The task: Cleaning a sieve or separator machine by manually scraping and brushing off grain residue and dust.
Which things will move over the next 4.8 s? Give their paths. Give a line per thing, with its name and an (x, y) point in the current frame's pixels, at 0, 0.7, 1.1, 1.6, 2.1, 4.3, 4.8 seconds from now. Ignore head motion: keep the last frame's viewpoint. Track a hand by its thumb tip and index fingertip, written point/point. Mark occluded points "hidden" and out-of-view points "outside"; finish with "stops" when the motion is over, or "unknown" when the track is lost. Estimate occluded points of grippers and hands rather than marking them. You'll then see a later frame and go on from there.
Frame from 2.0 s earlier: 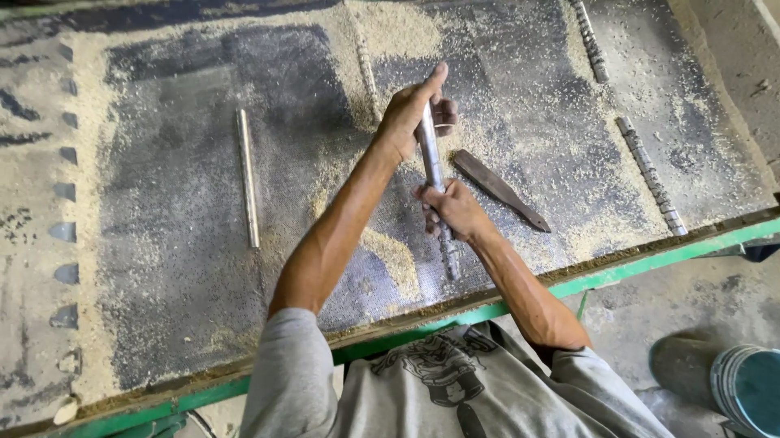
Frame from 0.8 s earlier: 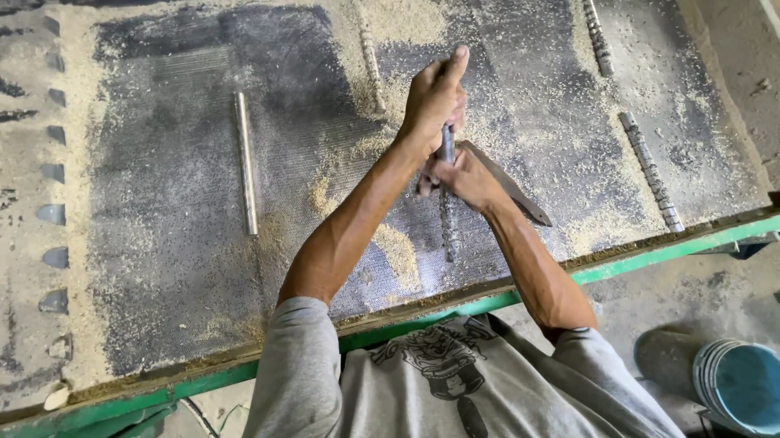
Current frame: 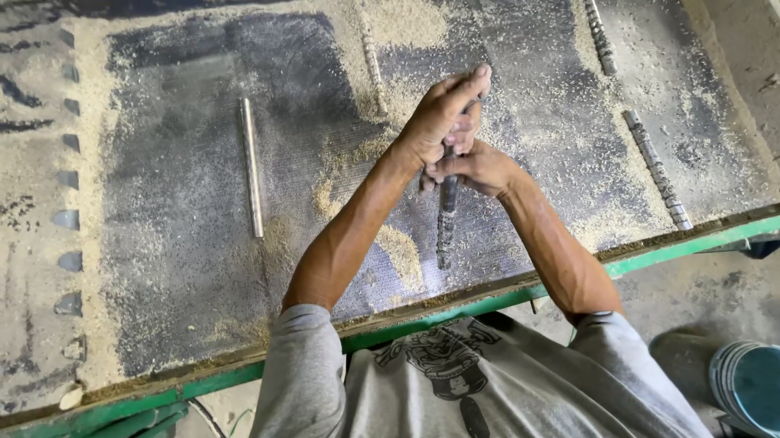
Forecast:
long metal magnetic rod: (451, 170) (450, 167) (463, 147) (497, 119) (520, 132) (505, 107) (512, 107)
left hand: (479, 75)/(481, 99) (473, 65)/(484, 92) (465, 52)/(485, 56) (521, 139)/(516, 131) (547, 156)/(523, 168) (517, 166)/(501, 171) (518, 191)/(531, 194)
right hand: (433, 168)/(429, 172) (447, 216)/(430, 215) (455, 153)/(451, 164) (499, 91)/(503, 95) (544, 38)/(546, 84) unknown

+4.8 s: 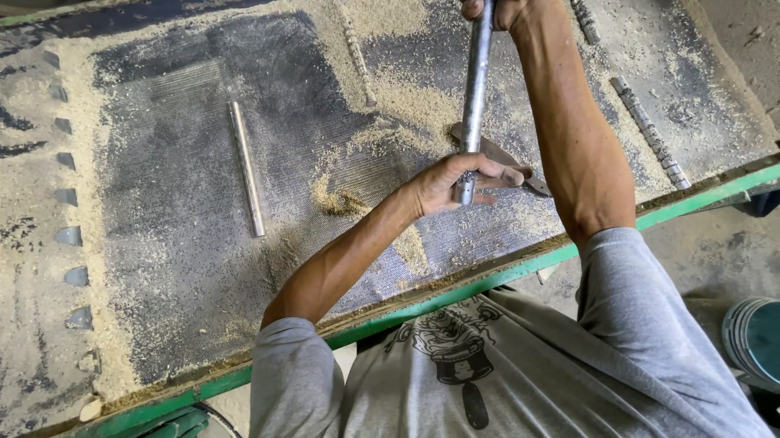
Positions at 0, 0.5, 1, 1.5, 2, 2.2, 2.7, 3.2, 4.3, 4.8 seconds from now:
long metal magnetic rod: (475, 88) (461, 113) (455, 123) (456, 122) (462, 97) (464, 97) (458, 83) (436, 92) (469, 103) (479, 96)
left hand: (492, 169)/(507, 170) (474, 208)/(491, 215) (464, 218)/(477, 222) (463, 246)/(473, 250) (427, 56)/(459, 70) (474, 39)/(493, 47) (465, 10)/(481, 40) (445, 38)/(458, 53) (473, 150)/(472, 156) (470, 166)/(470, 161)

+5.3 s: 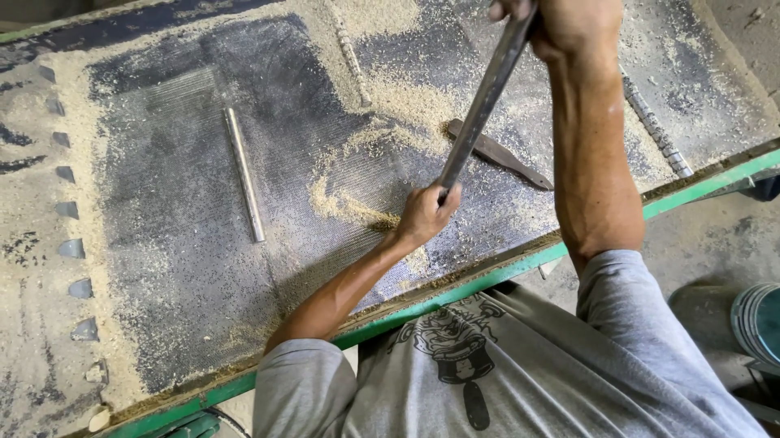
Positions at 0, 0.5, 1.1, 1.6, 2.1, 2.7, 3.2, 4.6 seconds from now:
long metal magnetic rod: (487, 91) (461, 96) (401, 63) (391, 77) (384, 94) (388, 97) (388, 114) (389, 113)
left hand: (455, 189)/(450, 200) (470, 104)/(482, 128) (387, 40)/(407, 54) (369, 30)/(399, 64) (316, 10)/(369, 48) (359, 40)/(387, 64) (353, 44)/(379, 66) (349, 41)/(383, 68)
right hand: outside outside/(467, 21) (421, 127)/(416, 129) (396, 178)/(414, 193) (404, 197)/(421, 215) (411, 140)/(401, 129) (401, 197)/(415, 205) (430, 152)/(398, 179)

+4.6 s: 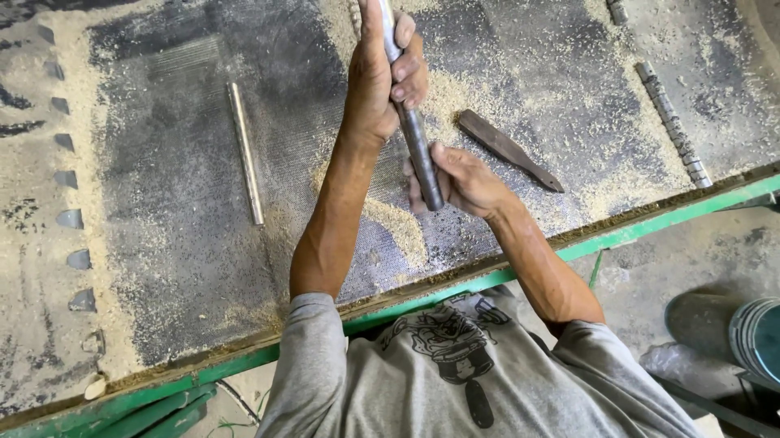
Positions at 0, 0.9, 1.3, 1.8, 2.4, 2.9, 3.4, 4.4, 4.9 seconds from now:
long metal magnetic rod: (403, 97) (364, 85) (367, 83) (362, 91) (365, 93) (367, 97) (368, 97) (360, 129) (341, 142)
dark wooden hand brush: (509, 151) (509, 151) (509, 151) (509, 151) (509, 151) (509, 151) (509, 151) (508, 140) (375, 262)
left hand: (365, 16)/(401, 47) (295, 12)/(343, 43) (297, 6)/(343, 40) (289, 20)/(337, 44) (291, 20)/(339, 45) (292, 25)/(338, 46) (295, 25)/(340, 47) (347, 70)/(350, 110) (338, 100)/(350, 131)
right hand: (444, 142)/(408, 168) (435, 199)/(420, 211) (440, 194)/(425, 208) (442, 205)/(438, 211) (442, 196)/(436, 198) (440, 201)/(441, 200) (439, 200)/(435, 208) (497, 160)/(511, 136) (373, 278)/(356, 271)

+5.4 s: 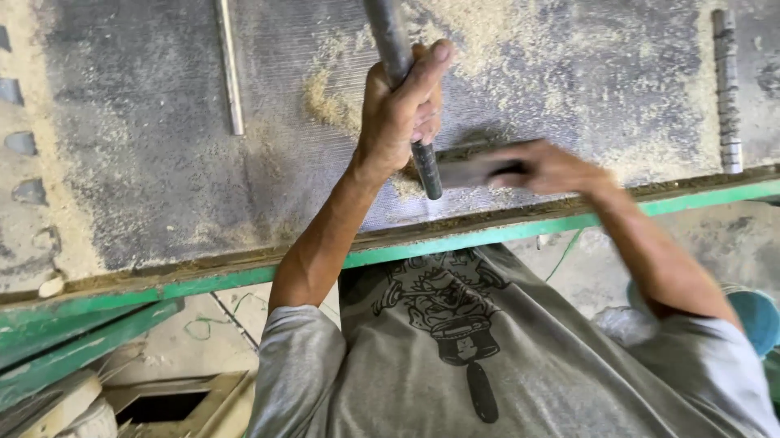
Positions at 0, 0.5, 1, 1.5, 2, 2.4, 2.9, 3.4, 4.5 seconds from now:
long metal magnetic rod: (407, 97) (399, 103) (402, 95) (407, 95) (419, 97) (401, 99) (386, 95) (394, 100) (366, 92)
dark wooden hand brush: (500, 169) (534, 169) (538, 157) (436, 187) (442, 192) (544, 120) (465, 122) hidden (507, 103)
left hand: (438, 63)/(437, 90) (426, 70)/(414, 105) (430, 74)/(420, 108) (434, 62)/(423, 94) (447, 70)/(434, 101) (426, 69)/(411, 106) (411, 61)/(397, 101) (414, 66)/(400, 106) (385, 65)/(375, 102)
right hand: (494, 185)/(472, 166) (546, 180)/(526, 168) (543, 170)/(535, 157) (444, 199)/(429, 183) (441, 204)/(425, 185) (538, 133)/(553, 108) (467, 139)/(468, 136) (404, 210)/(405, 191) (501, 124)/(520, 98)

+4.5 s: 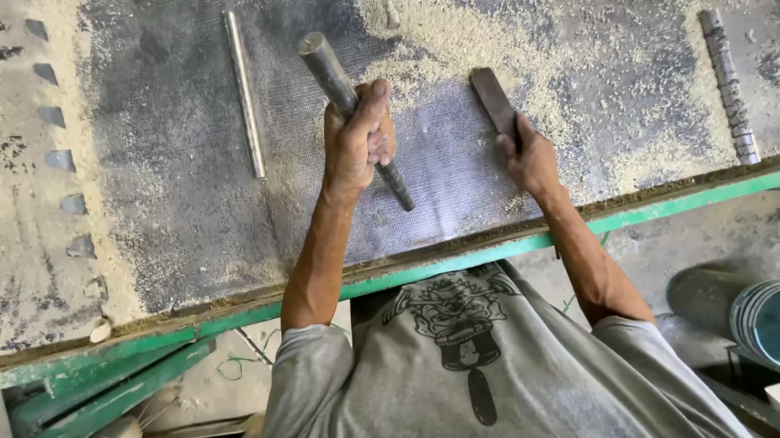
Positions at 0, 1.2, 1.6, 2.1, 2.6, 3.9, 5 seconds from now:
long metal magnetic rod: (363, 127) (327, 143) (324, 133) (324, 145) (315, 148) (309, 150) (322, 155)
dark wooden hand brush: (503, 118) (375, 182) (478, 102) (472, 93) (467, 84) (479, 75) (382, 102)
left hand: (377, 101)/(373, 134) (333, 103)/(328, 141) (329, 92)/(330, 125) (327, 103)/(328, 134) (313, 106)/(310, 140) (304, 112)/(303, 146) (315, 113)/(313, 147)
right hand: (503, 137)/(520, 111) (371, 197)/(355, 166) (484, 114)/(489, 107) (356, 171)/(351, 157) (468, 109)/(477, 80) (483, 90)/(483, 74) (385, 123)/(388, 88)

